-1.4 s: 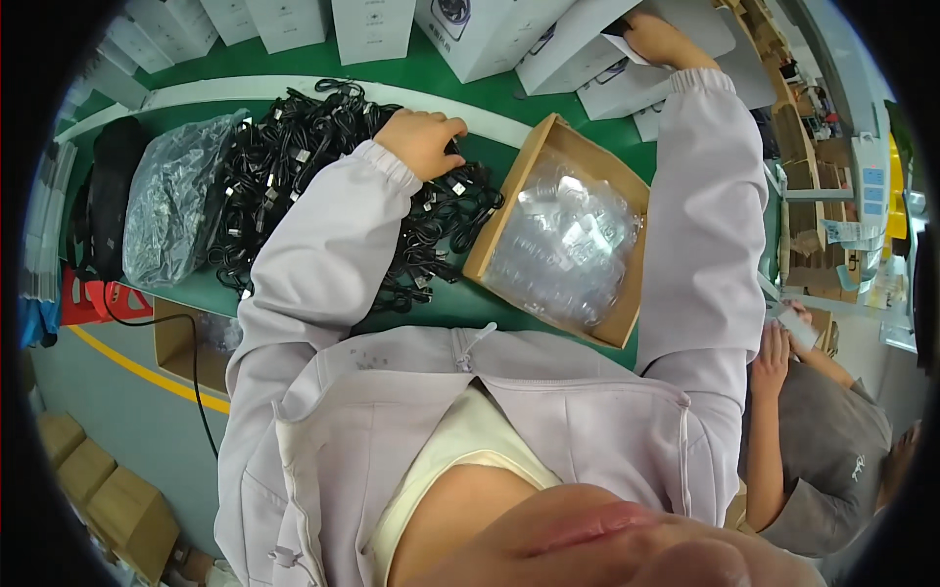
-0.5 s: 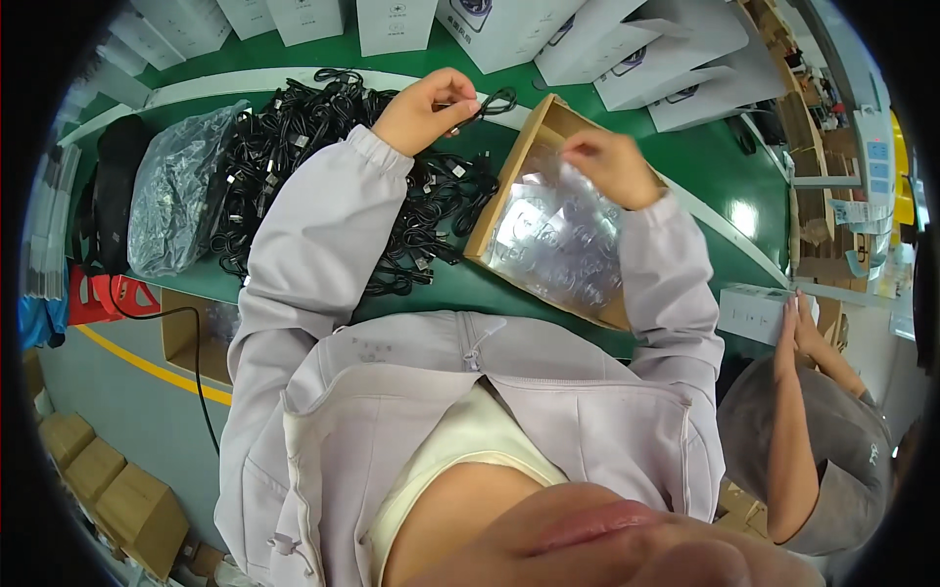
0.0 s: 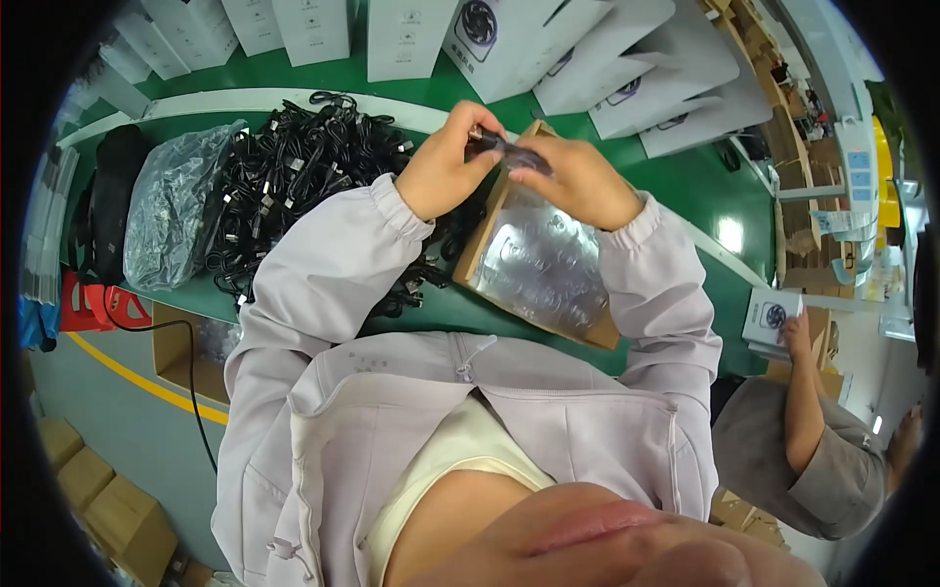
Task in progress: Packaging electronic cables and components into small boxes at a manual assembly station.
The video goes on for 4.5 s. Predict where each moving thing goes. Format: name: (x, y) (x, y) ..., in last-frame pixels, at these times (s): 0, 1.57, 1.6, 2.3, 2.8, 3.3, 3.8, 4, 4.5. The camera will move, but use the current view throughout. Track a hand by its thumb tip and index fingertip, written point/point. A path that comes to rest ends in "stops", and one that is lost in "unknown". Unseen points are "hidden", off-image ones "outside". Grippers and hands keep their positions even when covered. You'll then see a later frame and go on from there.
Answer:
coiled black USB cable: hidden (463, 185) (464, 192) (496, 173) (485, 115) outside hidden hidden hidden
clear plastic adhesive pad: hidden hidden hidden (577, 190) (492, 129) outside hidden hidden hidden
left hand: (506, 154)/(501, 126) (462, 184)/(465, 151) (463, 190)/(467, 159) (479, 195)/(487, 183) (473, 136)/(475, 107) (460, 114)/(439, 81) (486, 152)/(474, 128) (483, 214)/(471, 192) (443, 243)/(445, 229)
right hand: (524, 149)/(525, 125) (607, 43)/(617, 19) (618, 47)/(630, 25) (551, 209)/(547, 196) (492, 121)/(497, 106) outside (527, 25)/(523, 6) (574, 16)/outside (545, 222)/(547, 195)

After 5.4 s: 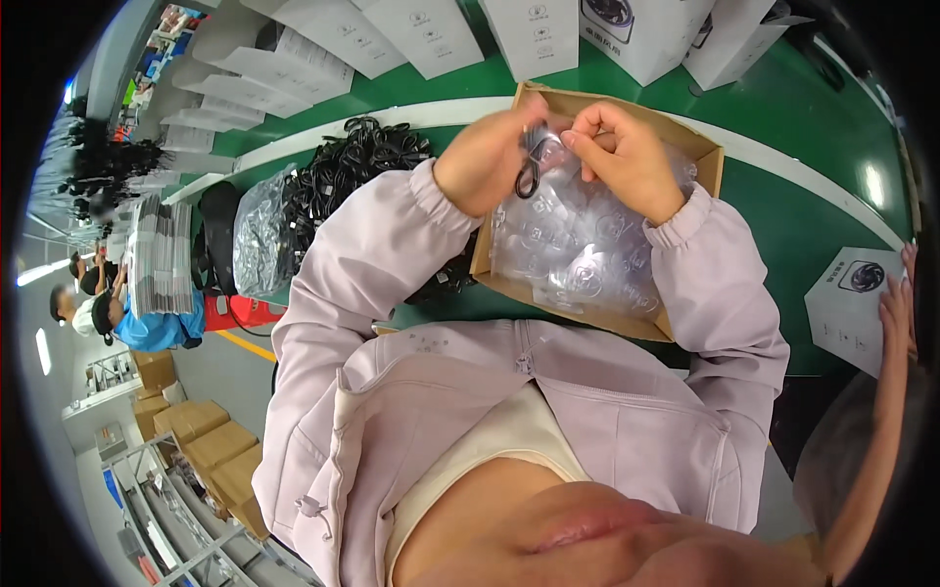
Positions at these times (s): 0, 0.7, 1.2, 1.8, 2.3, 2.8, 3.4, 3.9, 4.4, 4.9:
coiled black USB cable: (529, 164) outside hidden hidden hidden hidden hidden hidden hidden hidden
coiled black USB cable: hidden hidden hidden (409, 143) (520, 148) outside hidden hidden hidden hidden
coiled black USB cable: hidden hidden hidden hidden hidden hidden hidden (391, 125) (451, 102) hidden
clear plastic adhesive pad: (549, 145) outside hidden hidden hidden hidden hidden hidden hidden hidden
clear plastic adhesive pad: hidden hidden hidden (557, 177) (541, 152) hidden hidden hidden hidden hidden
clear plastic adhesive pad: hidden hidden hidden hidden hidden hidden hidden (554, 164) (539, 142) hidden
left hand: (536, 104)/(549, 100) outside outside (412, 118)/(405, 91) (506, 129)/(518, 121) outside outside (393, 115)/(385, 86) (450, 119)/(457, 111) outside
right hand: (567, 144)/(574, 139) (573, 146)/(572, 126) (558, 172)/(554, 143) (566, 181)/(565, 162) (559, 146)/(564, 142) (567, 136)/(565, 120) (558, 175)/(549, 148) (566, 166)/(554, 152) (558, 148)/(567, 147) (561, 137)/(558, 127)

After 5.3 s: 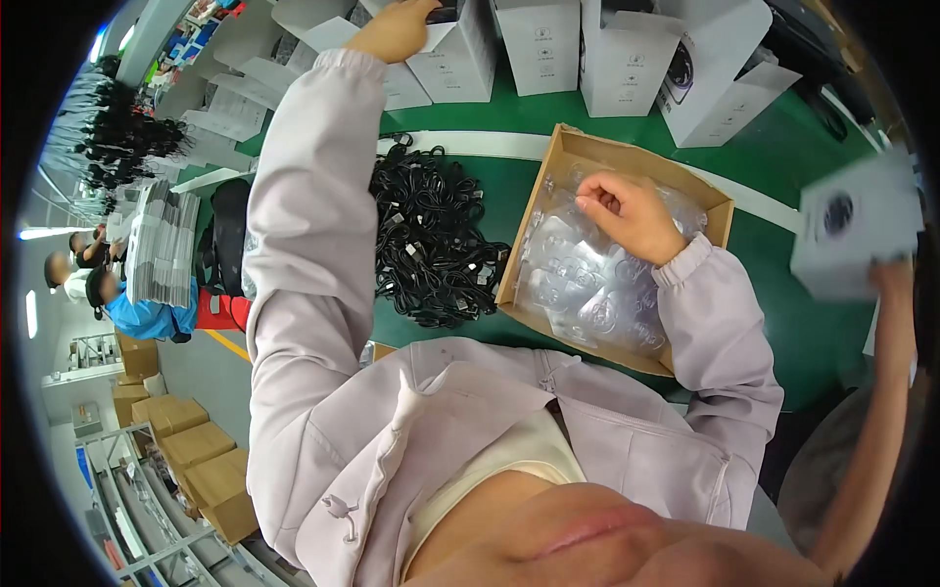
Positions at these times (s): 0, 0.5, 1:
left hand: (423, 21)/(430, 3) (428, 93)/(414, 66) (400, 134)/(398, 124)
right hand: (585, 209)/(582, 189) (584, 245)/(588, 235) (588, 211)/(597, 209)

